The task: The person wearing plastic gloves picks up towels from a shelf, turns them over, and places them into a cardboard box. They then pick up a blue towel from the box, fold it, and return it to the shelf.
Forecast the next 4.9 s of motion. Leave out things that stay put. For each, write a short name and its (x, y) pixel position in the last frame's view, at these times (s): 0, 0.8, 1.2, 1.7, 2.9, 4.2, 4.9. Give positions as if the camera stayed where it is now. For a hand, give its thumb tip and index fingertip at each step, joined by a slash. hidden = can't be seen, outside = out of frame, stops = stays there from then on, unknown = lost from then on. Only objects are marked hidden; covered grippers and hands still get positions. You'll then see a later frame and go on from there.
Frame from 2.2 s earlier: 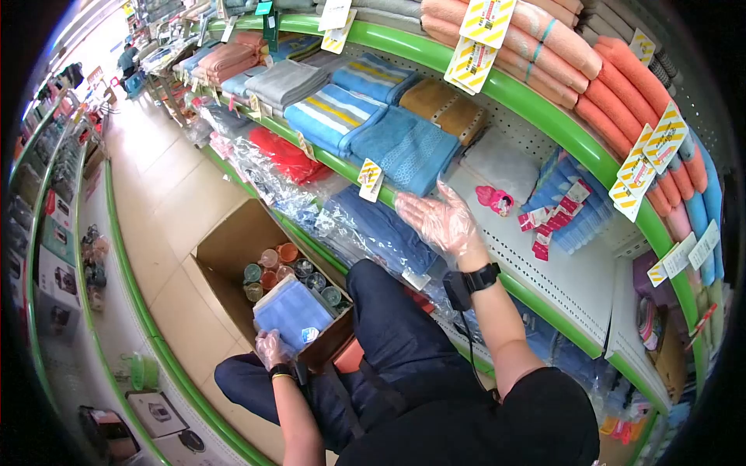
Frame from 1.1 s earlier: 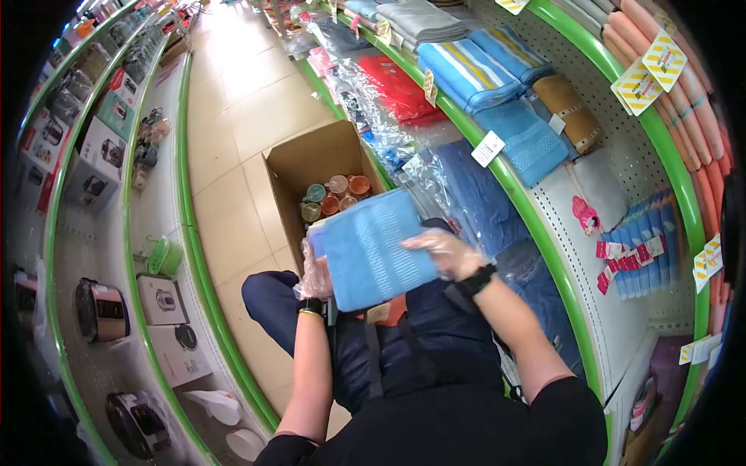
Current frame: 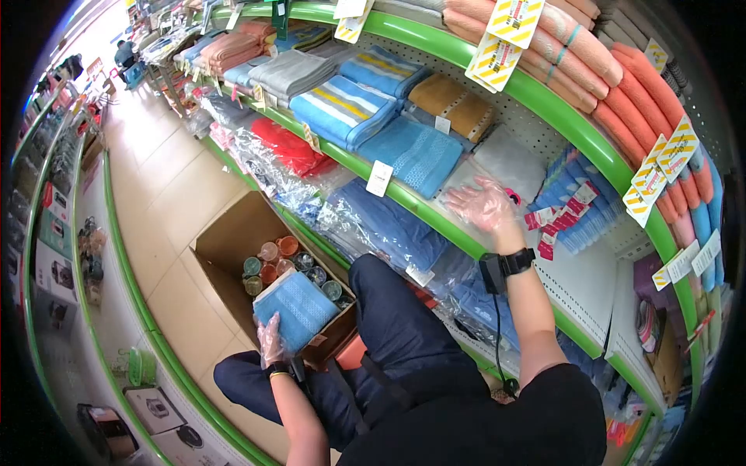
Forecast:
teal towel with white tag: (410, 154) (410, 152) (425, 159) (309, 323) (295, 311) (408, 150) (411, 154)
left hand: (279, 333)/(274, 313) (276, 320)/(273, 313) (271, 322)/(264, 318) (251, 329)/(271, 312) (282, 322)/(276, 312) (270, 323)/(273, 321) (271, 325)/(271, 322)
right hand: (475, 176)/(457, 182) (438, 145)/(428, 145) (451, 164)/(446, 162) (340, 315)/(325, 312) (321, 299)/(328, 270) (434, 166)/(428, 162) (433, 167)/(443, 155)

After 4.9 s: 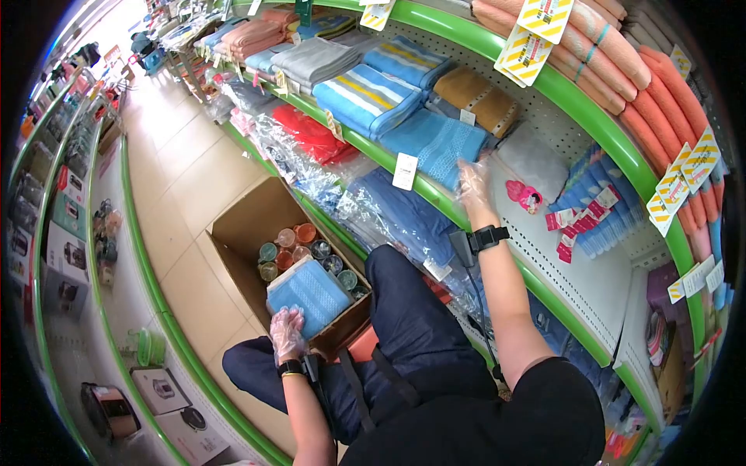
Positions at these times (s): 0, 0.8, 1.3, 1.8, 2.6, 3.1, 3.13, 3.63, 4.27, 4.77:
teal towel with yellow-striped tag: (309, 297) (307, 298) (306, 299) (318, 301) (434, 133) stops
left hand: (284, 311)/(285, 309) (298, 314)/(284, 318) (302, 325)/(295, 319) (300, 326)/(299, 323) (292, 313)/(302, 301) (292, 314)/(292, 300) (287, 313)/(290, 301) (278, 311)/(287, 302) (288, 320)/(284, 321) (296, 321)/(285, 325)
right hand: (456, 161)/(467, 149) (336, 279)/(337, 256) (326, 303)/(342, 280) (345, 276)/(334, 282) (467, 146)/(454, 140) (460, 147)/(460, 142) (461, 147)/(461, 140) (460, 141)/(456, 141) (320, 288)/(325, 273) (325, 301)/(337, 287)

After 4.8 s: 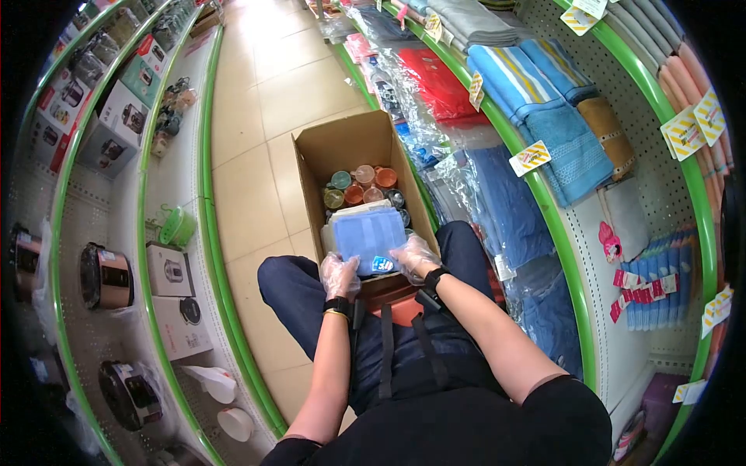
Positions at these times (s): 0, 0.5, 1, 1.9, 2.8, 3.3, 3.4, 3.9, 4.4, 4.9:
periwinkle towel with blue sticker: (371, 241) (386, 248) (416, 246) (595, 237) (595, 235) (595, 235) (595, 235) (595, 235) (595, 235) hidden
periwinkle towel with yellow-striped tag: hidden (374, 236) (374, 236) (374, 236) (374, 236) (368, 240) (370, 239) (389, 252) (444, 258) (607, 233)
left hand: (356, 260)/(341, 259) (347, 252)/(354, 252) (365, 264)/(373, 238) (350, 249)/(350, 234) (336, 242)/(340, 254) (357, 251)/(350, 256) (359, 259)/(358, 251) (361, 287)/(359, 263) (363, 254)/(369, 238) (343, 247)/(344, 247)
right hand: (392, 252)/(408, 243) (419, 269)/(412, 251) (450, 254)/(436, 244) (605, 265)/(598, 260) (503, 260)/(499, 234) (381, 268)/(390, 235) (386, 265)/(392, 233) (430, 227)/(410, 234) (459, 268)/(453, 250) (622, 257)/(623, 248)

